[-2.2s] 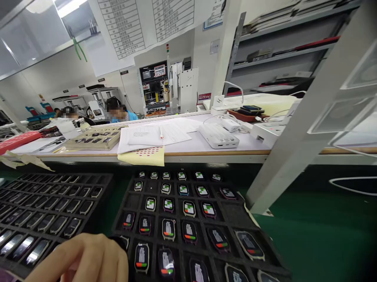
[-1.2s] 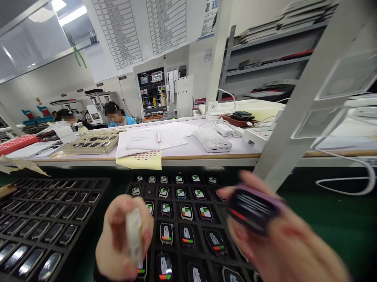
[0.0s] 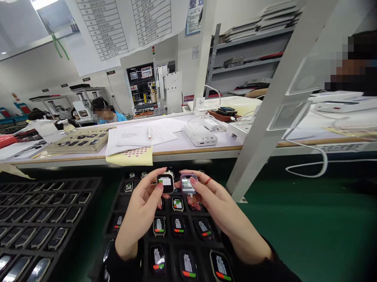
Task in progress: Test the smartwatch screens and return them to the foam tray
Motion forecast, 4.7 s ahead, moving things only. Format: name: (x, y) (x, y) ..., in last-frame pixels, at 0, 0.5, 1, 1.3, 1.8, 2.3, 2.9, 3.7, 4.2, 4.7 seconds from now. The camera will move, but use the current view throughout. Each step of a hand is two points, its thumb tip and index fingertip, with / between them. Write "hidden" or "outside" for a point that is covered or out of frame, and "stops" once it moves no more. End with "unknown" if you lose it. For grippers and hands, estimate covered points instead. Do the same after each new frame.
white smartwatch: (166, 183) (161, 181) (160, 180) (160, 179) (154, 176) (150, 175) (156, 179) (154, 181) (134, 175) (120, 192)
purple smartwatch: (188, 184) (190, 183) (189, 183) (189, 183) (187, 179) (186, 181) (186, 181) (185, 184) (207, 184) (215, 194)
left hand: (163, 181)/(165, 168) (162, 183)/(161, 167) (163, 183)/(160, 167) (164, 184)/(159, 166) (160, 183)/(153, 164) (155, 180)/(149, 164) (160, 182)/(156, 167) (159, 180)/(156, 170) (136, 176)/(133, 165) (122, 185)/(120, 185)
right hand: (188, 176)/(180, 173) (194, 172)/(181, 172) (194, 170)/(179, 172) (196, 170)/(180, 171) (185, 184)/(181, 166) (184, 185)/(179, 168) (181, 185)/(178, 169) (181, 184)/(176, 171) (211, 182)/(198, 168) (204, 189)/(208, 192)

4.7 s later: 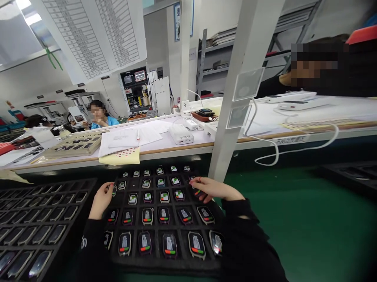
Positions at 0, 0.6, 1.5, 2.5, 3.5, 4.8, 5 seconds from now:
white smartwatch: (133, 198) (133, 198) (133, 198) (135, 198) (133, 187) (157, 175) (156, 175)
left hand: (116, 184)/(114, 184) (126, 193)/(124, 192) (134, 192)/(131, 191) (139, 197)/(136, 191) (139, 192)/(137, 178) (152, 174)/(163, 170) (152, 173)/(163, 170)
right hand: (186, 183)/(190, 186) (188, 180)/(193, 187) (175, 191)/(179, 193) (173, 190)/(175, 192) (167, 186)/(159, 187) (158, 177)/(164, 175) (158, 177)/(166, 177)

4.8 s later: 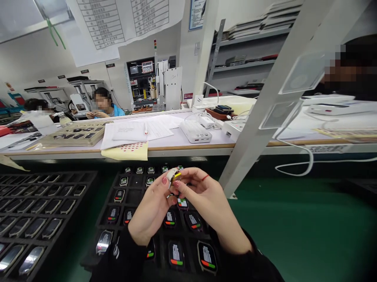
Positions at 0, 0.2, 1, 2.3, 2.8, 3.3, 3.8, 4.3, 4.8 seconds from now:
white smartwatch: (174, 176) (174, 176) (179, 188) (151, 185) (151, 184) (158, 179) (155, 176) (160, 179) (162, 180)
purple smartwatch: hidden hidden hidden (183, 201) (181, 197) (179, 185) (177, 178) (180, 178) (184, 178)
left hand: (167, 175)/(178, 171) (167, 174)/(177, 169) (175, 190)/(190, 184) (154, 198)/(155, 167) (156, 197)/(155, 167) (167, 188)/(161, 167) (162, 180)/(158, 164) (161, 180)/(163, 168) (161, 177)/(166, 169)
right hand: (174, 179)/(178, 176) (175, 180)/(181, 179) (175, 190)/(180, 172) (179, 211)/(176, 193) (181, 206)/(175, 195) (169, 195)/(170, 176) (173, 180)/(172, 169) (177, 171)/(172, 168) (176, 172)/(174, 170)

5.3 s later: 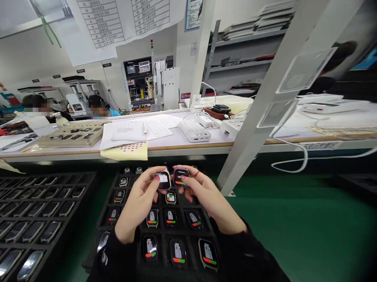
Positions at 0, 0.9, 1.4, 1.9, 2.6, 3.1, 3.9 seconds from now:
left hand: (159, 174)/(165, 169) (162, 177)/(166, 168) (167, 182)/(166, 168) (167, 183)/(166, 167) (162, 179)/(166, 167) (166, 183)/(165, 167) (160, 174)/(165, 167)

